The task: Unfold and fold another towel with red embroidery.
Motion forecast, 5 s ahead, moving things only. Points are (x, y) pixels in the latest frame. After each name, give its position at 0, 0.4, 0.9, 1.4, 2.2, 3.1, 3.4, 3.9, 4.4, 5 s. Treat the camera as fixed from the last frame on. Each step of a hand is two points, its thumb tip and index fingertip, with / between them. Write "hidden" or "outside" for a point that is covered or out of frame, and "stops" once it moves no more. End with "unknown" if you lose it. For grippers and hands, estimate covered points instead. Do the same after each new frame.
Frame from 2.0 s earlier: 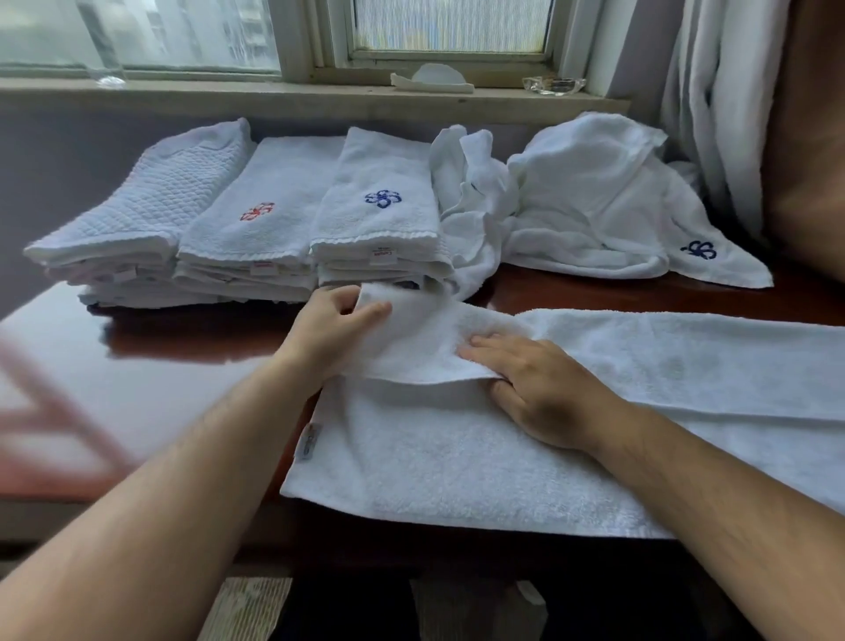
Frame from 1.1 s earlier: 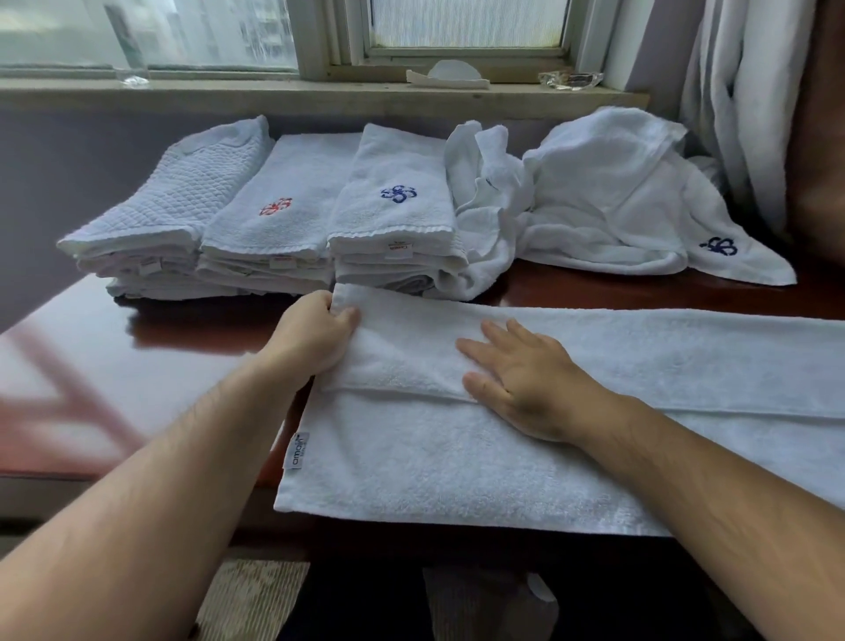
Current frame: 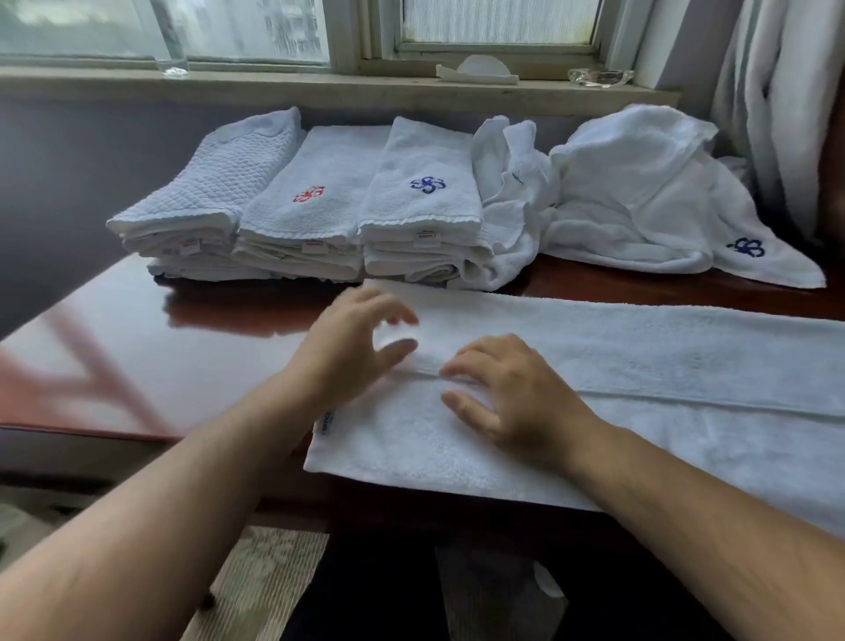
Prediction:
white towel with red flower embroidery: (654, 397) (681, 414) (684, 331) (650, 315) (645, 372) (647, 360) (569, 330) (576, 316) (551, 324) (529, 341)
left hand: (414, 344)/(414, 320) (407, 512)/(436, 420) (413, 314)/(392, 329) (406, 302)/(398, 288) (650, 333)/(624, 336) (673, 302)/(642, 308) (806, 333)/(773, 332) (803, 307)/(767, 319) (756, 321)/(762, 316) (455, 313)/(425, 302)
right hand: (443, 392)/(442, 376) (492, 489)/(471, 446) (501, 318)/(528, 334) (477, 309)/(496, 309) (778, 370)/(812, 398) (759, 330)/(767, 323) outside outside (844, 328)/outside (545, 321)/(561, 302)

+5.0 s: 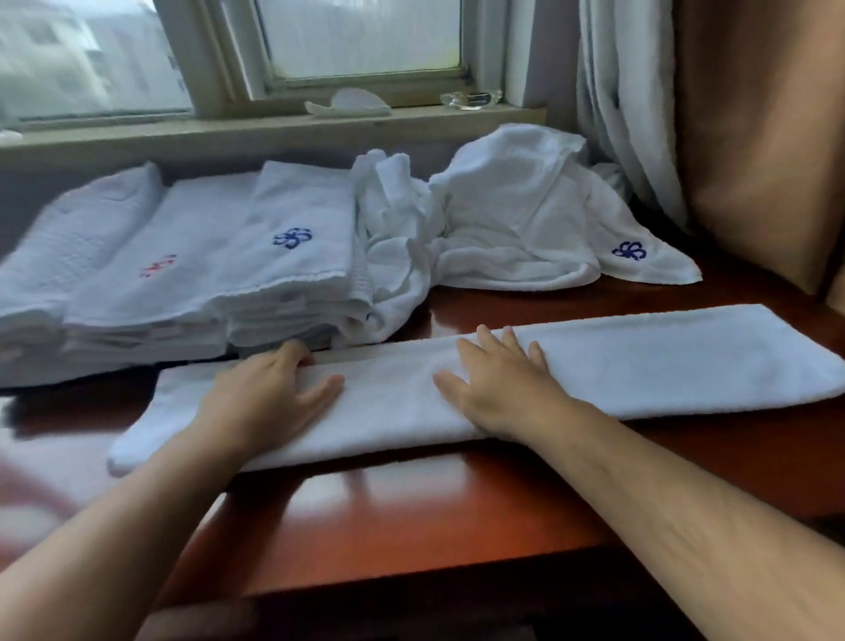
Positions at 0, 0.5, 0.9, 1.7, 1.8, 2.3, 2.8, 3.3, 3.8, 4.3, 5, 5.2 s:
white towel with red flower embroidery: (429, 390) (474, 383) (466, 388) (476, 386) (492, 381) (519, 372) (650, 360) (643, 359) (640, 363) (620, 376) (586, 461) (562, 485)
left hand: (340, 377)/(310, 366) (193, 390)/(153, 374) (199, 399)/(156, 419) (472, 279)/(497, 286) (464, 286)/(494, 276) (460, 332)/(469, 307) (630, 351)/(631, 305) (645, 367)/(618, 315) (637, 364)/(612, 317) (574, 352)/(584, 339) (534, 373)/(547, 356) (512, 340)/(510, 308)
right hand: (438, 368)/(458, 339) (278, 395)/(303, 371) (278, 401)/(298, 378) (562, 270)/(463, 298) (537, 307)/(482, 332) (556, 307)/(540, 312) (774, 302)/(765, 307) (770, 308)/(772, 314) (699, 308)/(686, 311) (691, 331)/(683, 325) (580, 408)/(623, 415) (557, 362)/(594, 383)

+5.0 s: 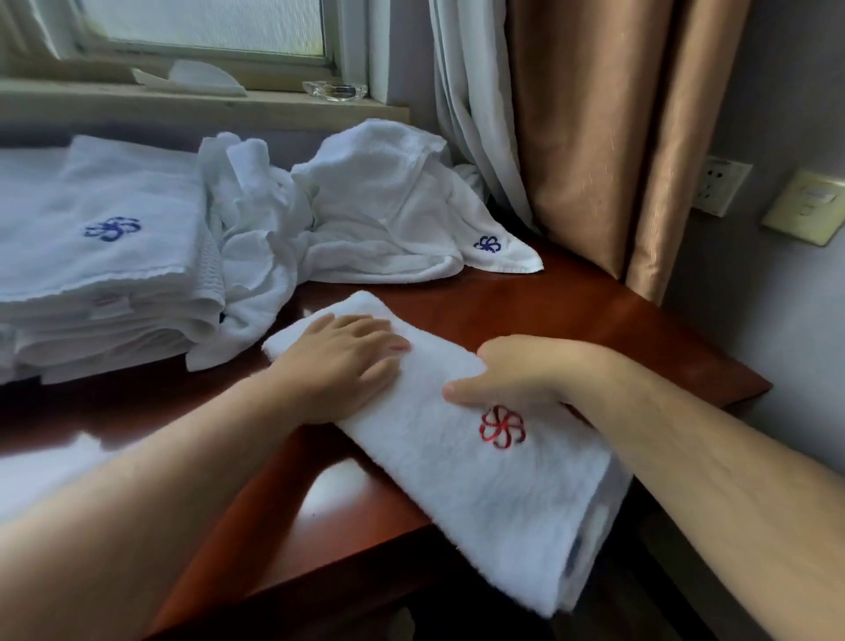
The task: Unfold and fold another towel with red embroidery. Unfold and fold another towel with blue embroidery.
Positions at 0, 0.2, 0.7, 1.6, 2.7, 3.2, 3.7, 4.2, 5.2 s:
white towel with red flower embroidery: (449, 436) (429, 464) (415, 465) outside outside outside outside outside outside
left hand: (397, 360)/(412, 343) (374, 330)/(373, 299) (346, 330)/(322, 302) outside outside outside outside outside (371, 277)/(359, 241)
right hand: (440, 389)/(480, 389) (418, 347)/(456, 364) (384, 334)/(386, 353) outside outside outside outside (139, 200)/(126, 204) (408, 238)/(386, 251)

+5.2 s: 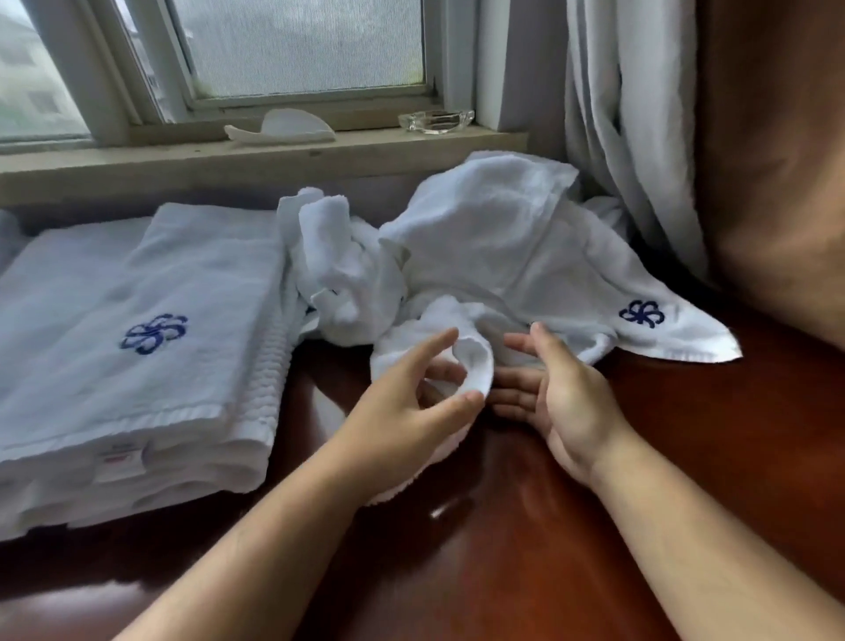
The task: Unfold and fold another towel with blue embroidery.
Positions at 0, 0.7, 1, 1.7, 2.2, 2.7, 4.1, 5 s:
white towel with red flower embroidery: (442, 344) (425, 371) (471, 405) (442, 392) (468, 396) (488, 444) (499, 502) (506, 588)
left hand: (479, 398)/(460, 331) (443, 392)/(405, 360) (446, 445)/(449, 442) (330, 327)/(337, 332) (433, 314)/(440, 327) (448, 386)/(446, 432) (371, 510)/(404, 494) (418, 546)/(401, 541)
right hand: (531, 324)/(497, 337) (517, 334)/(482, 339) (557, 320)/(531, 326) (540, 344)/(544, 312) (584, 309)/(590, 345) (552, 350)/(567, 343) (534, 412)/(546, 438) (500, 450)/(489, 434)

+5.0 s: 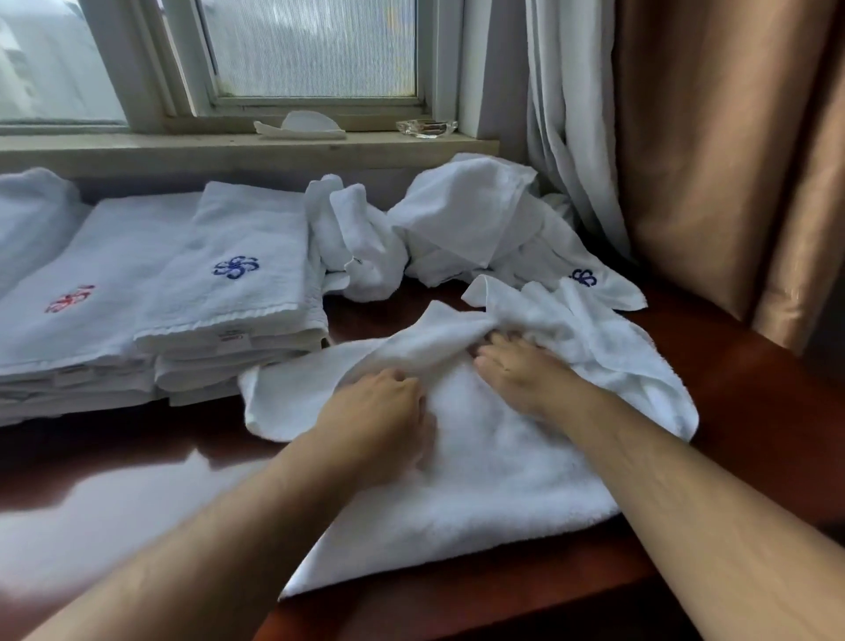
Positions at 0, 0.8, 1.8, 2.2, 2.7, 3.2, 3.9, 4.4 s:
white towel with red flower embroidery: (482, 436) (498, 437) (517, 426) (513, 418) (527, 427) (534, 421) (520, 438) (505, 425)
left hand: (426, 403)/(413, 406) (406, 393)/(427, 377) (382, 436)/(370, 341) (342, 533)/(357, 469) (400, 391)/(399, 352) (365, 357)/(365, 311) (554, 355)/(528, 360) (542, 352)/(548, 313)
right hand: (478, 356)/(470, 354) (484, 380)/(490, 401) (413, 351)/(392, 369) (421, 364)/(405, 357) (479, 356)/(495, 363) (467, 375)/(435, 363) (609, 329)/(659, 340) (599, 306)/(628, 336)

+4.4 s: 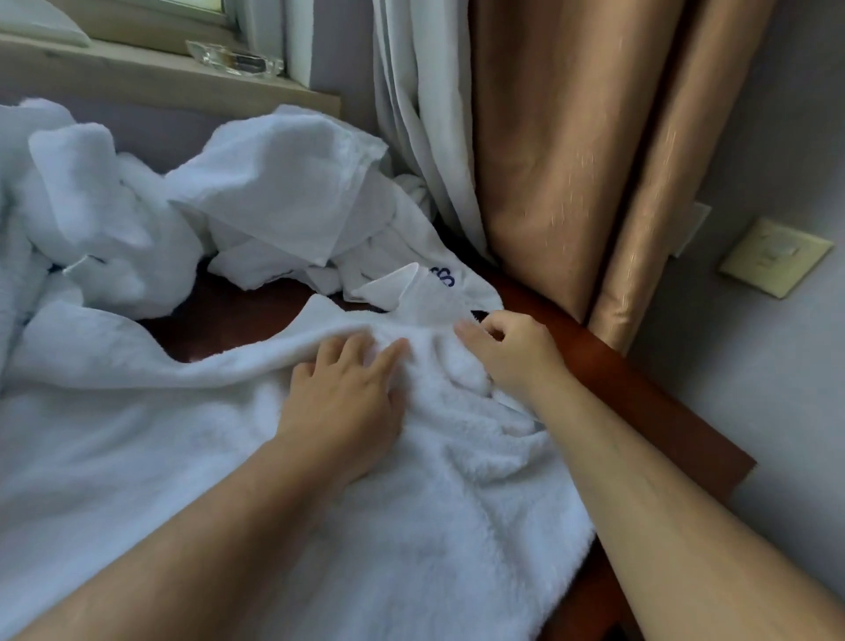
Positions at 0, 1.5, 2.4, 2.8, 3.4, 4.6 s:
white towel with red flower embroidery: (350, 482) (367, 495) (362, 505) (371, 502) (376, 483) (357, 469)
left hand: (395, 381)/(401, 328) (412, 403)/(400, 350) (412, 402)/(404, 348) (414, 403)/(402, 345) (387, 366)/(388, 359) (350, 369)/(342, 307)
right hand: (458, 319)/(489, 355) (591, 358)/(603, 352) (481, 311)/(482, 316) (516, 316)/(554, 331) (457, 302)/(474, 330) (541, 309)/(530, 312)

